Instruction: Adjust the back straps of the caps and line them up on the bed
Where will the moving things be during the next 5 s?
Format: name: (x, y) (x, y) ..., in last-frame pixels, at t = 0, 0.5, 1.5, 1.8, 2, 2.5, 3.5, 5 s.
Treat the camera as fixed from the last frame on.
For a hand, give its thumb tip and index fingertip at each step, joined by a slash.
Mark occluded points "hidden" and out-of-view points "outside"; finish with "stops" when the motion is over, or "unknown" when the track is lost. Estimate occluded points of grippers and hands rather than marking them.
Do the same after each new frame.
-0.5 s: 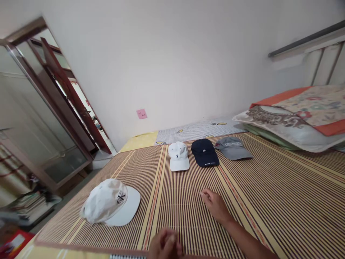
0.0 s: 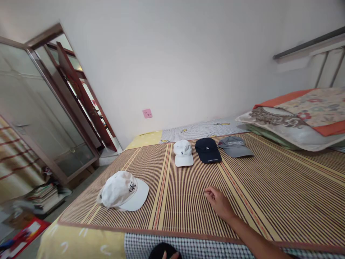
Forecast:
white cap with CK logo: (124, 191) (124, 191) (124, 191) (121, 187) (121, 184) (158, 164) (206, 177) (202, 194)
right hand: (206, 192)/(205, 193) (207, 195)/(204, 195) (207, 194)/(203, 194) (207, 194)/(204, 194) (207, 193)/(204, 194) (207, 193)/(204, 194) (218, 175)/(213, 172) (212, 179)/(213, 181)

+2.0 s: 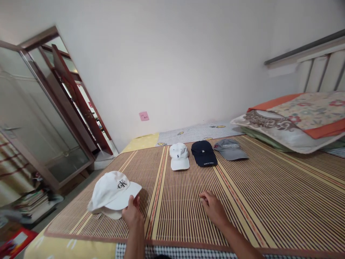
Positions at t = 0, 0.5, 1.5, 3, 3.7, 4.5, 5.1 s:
white cap with CK logo: (114, 191) (152, 169) (201, 182) (196, 201) (196, 197) (193, 194) (193, 192)
left hand: (133, 196)/(130, 196) (158, 179)/(155, 174) (191, 192)/(192, 182) (181, 184)/(178, 186) (175, 188)/(179, 180) (181, 189)/(181, 190) (180, 187)/(179, 191)
right hand: (203, 198)/(199, 199) (202, 198)/(199, 199) (213, 179)/(208, 176) (207, 184)/(208, 186) (204, 186)/(203, 181) (205, 184)/(203, 177) (206, 177)/(202, 178)

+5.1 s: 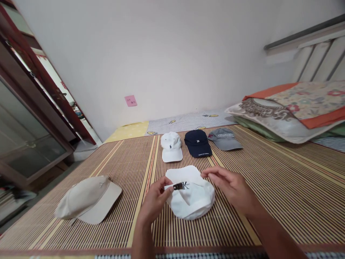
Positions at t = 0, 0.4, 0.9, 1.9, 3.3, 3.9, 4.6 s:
white cap with CK logo: (190, 193) (186, 190) (189, 188) (187, 184) (189, 187) stops
left hand: (174, 186)/(173, 190) (172, 185)/(170, 189) (180, 181)/(175, 184) (175, 178)/(177, 181) (179, 180)/(178, 185) (179, 180)/(179, 185) (183, 182)/(182, 188)
right hand: (208, 174)/(202, 174) (200, 202)/(190, 193) (203, 197)/(195, 190) (191, 185)/(198, 192) (188, 179)/(195, 188) (188, 182)/(194, 191) (186, 185)/(194, 193)

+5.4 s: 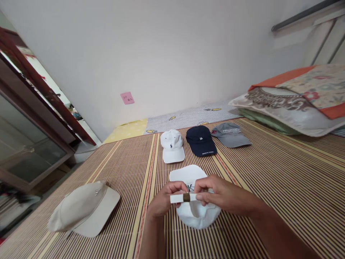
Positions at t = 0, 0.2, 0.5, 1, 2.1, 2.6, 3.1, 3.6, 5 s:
left hand: (188, 191)/(186, 197) (188, 191)/(187, 197) (189, 190)/(187, 194) (182, 193)/(189, 185) (185, 192)/(184, 190) (186, 193)/(184, 190) (186, 196)/(184, 192) (185, 195)/(183, 192) (174, 198)/(168, 200)
right hand: (198, 198)/(199, 204) (195, 199)/(198, 204) (193, 194)/(197, 201) (192, 191)/(198, 199) (203, 194)/(209, 203) (198, 194)/(205, 203) (195, 195)/(202, 204) (195, 195)/(201, 204) (205, 224)/(204, 218)

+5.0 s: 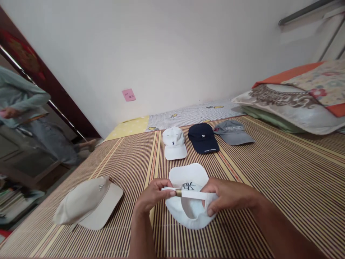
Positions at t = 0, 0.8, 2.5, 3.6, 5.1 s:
white cap with CK logo: (191, 196) (193, 204) (202, 202) (210, 188) (203, 191)
right hand: (209, 218)/(208, 213) (213, 233)/(196, 216) (241, 181)/(211, 168) (225, 146)/(202, 145) (219, 149)/(194, 149)

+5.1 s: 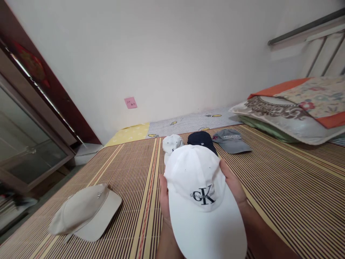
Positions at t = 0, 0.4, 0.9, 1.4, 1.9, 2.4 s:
white cap with CK logo: (202, 199) (197, 200) (230, 197) (240, 198) (257, 171) (256, 179)
left hand: (160, 174)/(181, 162) (162, 173)/(179, 163) (204, 199)/(201, 180) (219, 200)/(208, 179) (241, 174)/(223, 156) (239, 184)/(231, 168)
right hand: (217, 157)/(193, 157) (217, 156)/(195, 154) (249, 160)/(225, 156) (259, 172)/(246, 170) (280, 169)/(274, 160) (275, 175)/(270, 170)

